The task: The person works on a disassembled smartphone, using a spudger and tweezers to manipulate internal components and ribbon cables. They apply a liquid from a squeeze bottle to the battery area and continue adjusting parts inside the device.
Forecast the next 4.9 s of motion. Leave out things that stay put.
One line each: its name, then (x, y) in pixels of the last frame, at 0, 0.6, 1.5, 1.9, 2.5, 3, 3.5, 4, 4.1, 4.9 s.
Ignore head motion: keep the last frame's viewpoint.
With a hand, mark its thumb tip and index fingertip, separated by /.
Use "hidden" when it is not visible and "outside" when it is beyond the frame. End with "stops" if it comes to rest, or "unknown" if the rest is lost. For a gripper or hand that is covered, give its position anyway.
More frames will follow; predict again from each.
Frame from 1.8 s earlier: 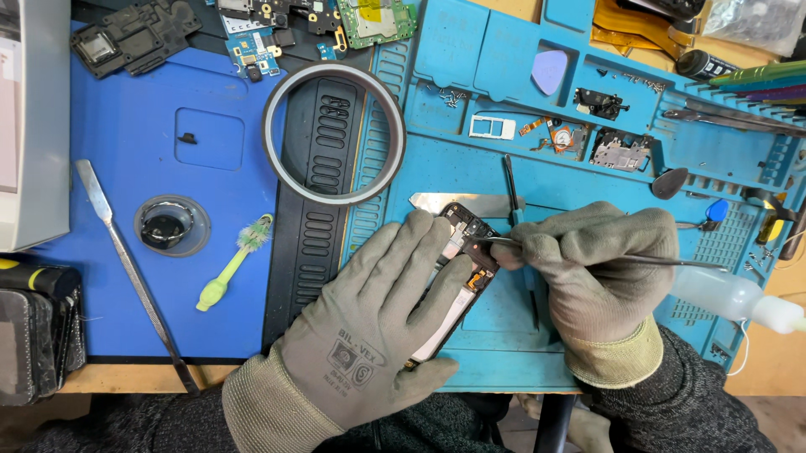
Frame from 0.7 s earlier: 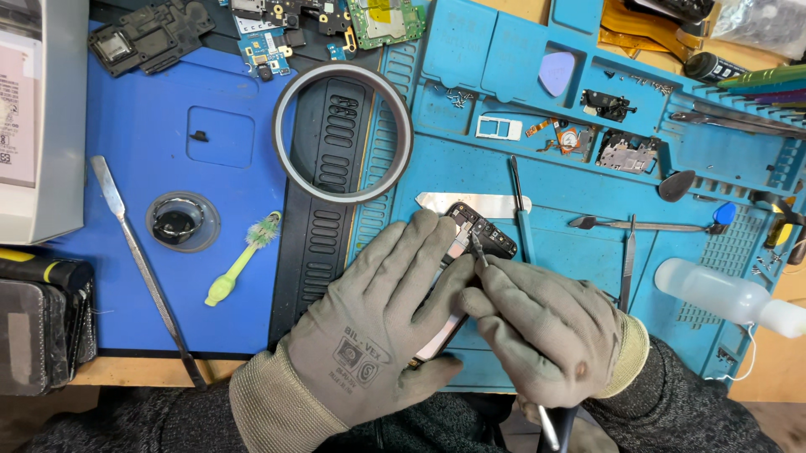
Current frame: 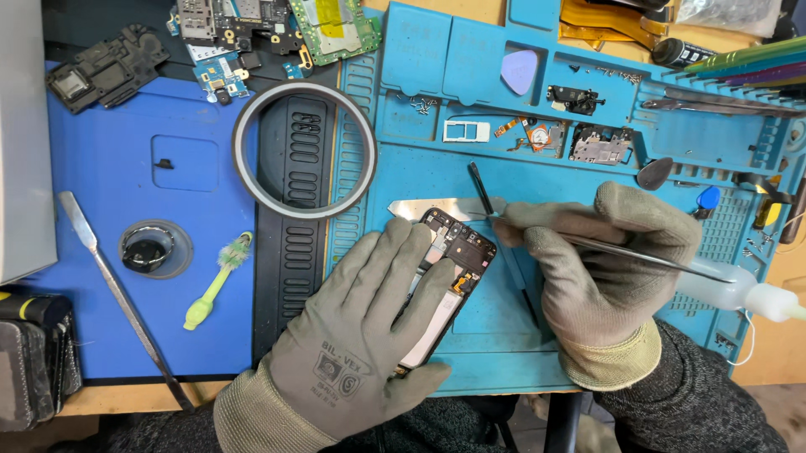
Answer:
thin metal spudger: (611, 249) (597, 269) (592, 234) (604, 242) (540, 252) (530, 205) stops
blue-handled pry tool: (506, 245) (506, 245) (506, 245) (506, 245) (506, 245) (501, 238) (503, 227) (544, 233) (519, 239) (614, 222)
disassembled smartphone: (435, 293) (435, 290) (427, 292) (430, 293) (426, 307) (421, 315) (427, 325) (436, 318) stops
left hand: (452, 372)/(450, 262) (454, 365)/(453, 262) (448, 374)/(451, 263) (449, 370)/(450, 261) (439, 380)/(448, 272) (438, 385)/(448, 277) (446, 389)/(456, 284) stops
right hand: (539, 239)/(609, 206) (522, 244)/(569, 274) (533, 242)/(582, 239) (539, 247)/(595, 240) (522, 259)/(536, 218) (499, 262)/(513, 240) (512, 260)/(513, 230) (545, 270)/(557, 228) (526, 275)/(528, 236) (582, 254)/(609, 221)

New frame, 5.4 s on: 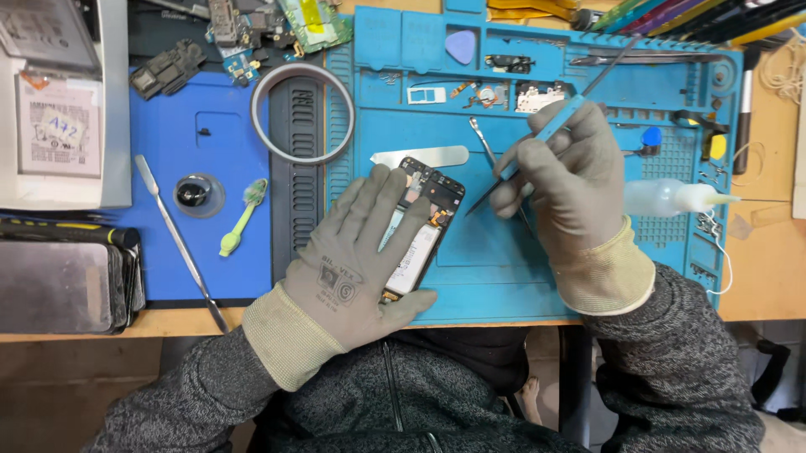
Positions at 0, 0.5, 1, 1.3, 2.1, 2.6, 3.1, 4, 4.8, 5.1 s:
blue-handled pry tool: (554, 125) (562, 151) (560, 158) (558, 158) (543, 160) (550, 136) (543, 139) (555, 147) stops
disassembled smartphone: (412, 232) (414, 223) (413, 215) (418, 219) (413, 222) (413, 219) stops
left hand: (433, 296)/(429, 199) (434, 288)/(429, 194) (431, 273)/(430, 188) (438, 280)/(430, 193) (431, 290)/(425, 196) (434, 283)/(430, 190) (437, 282)/(431, 190) (443, 282)/(435, 190) (439, 275)/(432, 189) (439, 276)/(434, 188)
right hand: (524, 140)/(538, 125) (507, 144)/(545, 141) (501, 142)/(551, 137) (498, 147)/(544, 139) (476, 164)/(524, 151) (504, 133)/(537, 127) (498, 135)/(539, 133) (502, 135)/(546, 138) (501, 140)/(547, 146) (506, 139)/(548, 146)

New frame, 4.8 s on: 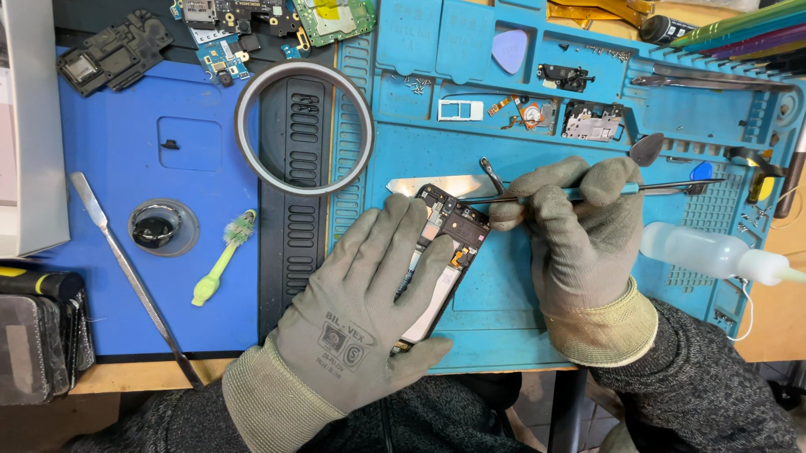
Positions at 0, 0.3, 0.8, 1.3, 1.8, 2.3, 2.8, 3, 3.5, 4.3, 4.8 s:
blue-handled pry tool: (589, 193) (591, 192) (598, 199) (594, 200) (603, 192) (603, 181) (605, 185) (607, 184) (605, 185) (592, 192) (549, 245)
disassembled smartphone: (431, 268) (432, 268) (432, 269) (432, 269) (434, 267) (435, 272) (436, 271) (436, 271) (438, 272) (434, 270) (417, 289)
tiny camera module: hidden hidden hidden hidden hidden (456, 208) (462, 213) (463, 213) (460, 211) (431, 253) (411, 281)
left hand: (454, 343)/(451, 237) (454, 344)/(454, 237) (454, 347)/(454, 239) (456, 347)/(453, 238) (454, 348)/(455, 240) (456, 345)/(458, 239) (459, 346)/(456, 238) (460, 347)/(456, 237) (459, 348)/(456, 238) (459, 349)/(457, 241) (422, 309)/(404, 283)
right hand: (547, 197)/(597, 204) (552, 195)/(597, 202) (550, 191)/(604, 211) (546, 195)/(601, 212) (562, 192)/(607, 198) (553, 181)/(610, 171) (550, 178)/(608, 168) (555, 175)/(611, 168) (552, 174)/(613, 169) (539, 202)/(602, 181) (495, 266)/(568, 244)

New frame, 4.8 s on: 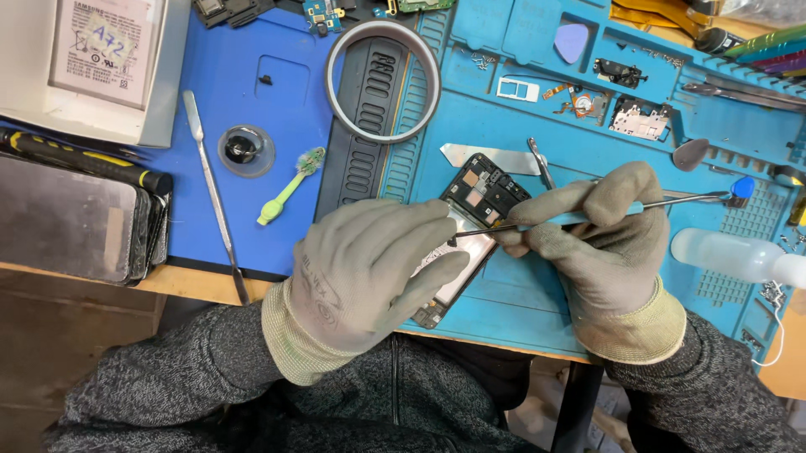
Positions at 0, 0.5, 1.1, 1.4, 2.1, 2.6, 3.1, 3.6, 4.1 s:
blue-handled pry tool: (589, 216) (573, 224) (623, 193) (666, 167) (648, 219) (583, 251) (597, 238) (626, 162) (627, 155)
disassembled smartphone: (460, 242) (460, 242) (460, 242) (478, 229) (467, 231) stops
tiny camera module: (451, 240) (443, 257) (410, 186) (394, 151) stops
left hand: (464, 254)/(450, 229) (441, 251)/(432, 253) (430, 213)/(402, 153) (488, 293)/(497, 237) (475, 320)/(494, 239) (475, 299)/(486, 244) (473, 314)/(478, 248) (472, 318)/(488, 243) (468, 318)/(488, 245)
right hand: (535, 231)/(608, 218) (517, 248)/(582, 226) (583, 204)/(645, 186) (618, 156)/(668, 156) (570, 185)/(607, 218) (537, 218)/(555, 237) (543, 202)/(563, 241) (580, 156)/(617, 159) (577, 162)/(612, 158)

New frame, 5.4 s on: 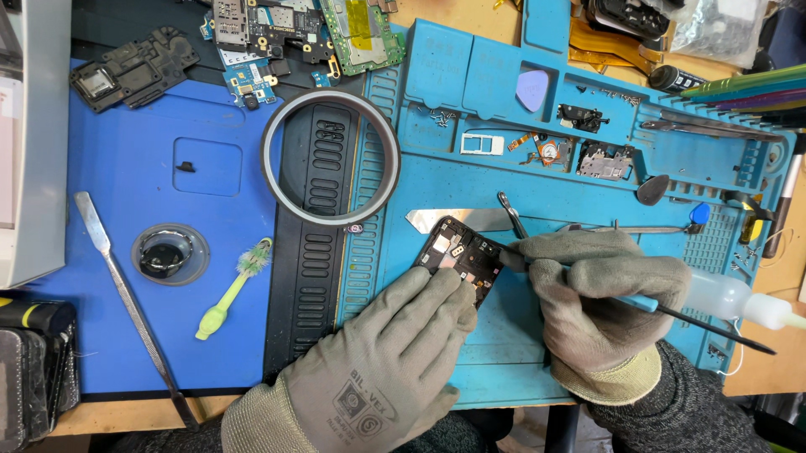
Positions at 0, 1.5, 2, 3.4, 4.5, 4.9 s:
blue-handled pry tool: (623, 296) (581, 335) (601, 220) (604, 224) (598, 221) (604, 237)
left hand: (457, 392)/(467, 316) (456, 390)/(460, 322) (457, 392)/(462, 318) (458, 391)/(463, 318) (460, 387)/(464, 317) (469, 380)/(471, 321)
right hand: (542, 266)/(593, 281) (518, 292)/(541, 313) (548, 206)/(593, 212) (547, 211)/(598, 215) (554, 228)/(592, 220) (540, 230)/(593, 229)

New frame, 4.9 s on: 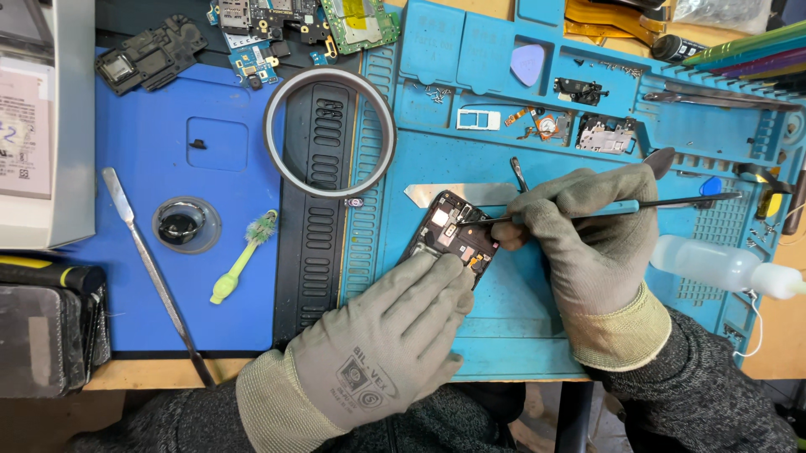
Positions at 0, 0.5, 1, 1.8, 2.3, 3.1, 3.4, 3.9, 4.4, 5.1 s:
blue-handled pry tool: (594, 210) (579, 233) (557, 302) (580, 268) (587, 242) (549, 173) (536, 186) (523, 186) (519, 166) (519, 166)
disassembled smartphone: (440, 267) (430, 272) (419, 277) (432, 311) (456, 342) (452, 313) (442, 301) (440, 285) stops
left hand: (466, 357)/(468, 299) (467, 361)/(458, 318) (451, 360)/(454, 317) (378, 271)/(363, 277) (446, 314)/(412, 254) (466, 364)/(469, 294) (465, 371)/(459, 285) (466, 368)/(458, 275) (467, 348)/(424, 245) (464, 348)/(421, 244)
right hand: (531, 206)/(584, 203) (518, 240)/(563, 230) (500, 295)/(534, 317) (522, 256)/(558, 272) (531, 235)/(560, 254) (542, 200)/(545, 174) (534, 193)/(539, 180) (532, 188)/(536, 167) (486, 290)/(471, 249) (508, 224)/(493, 216)

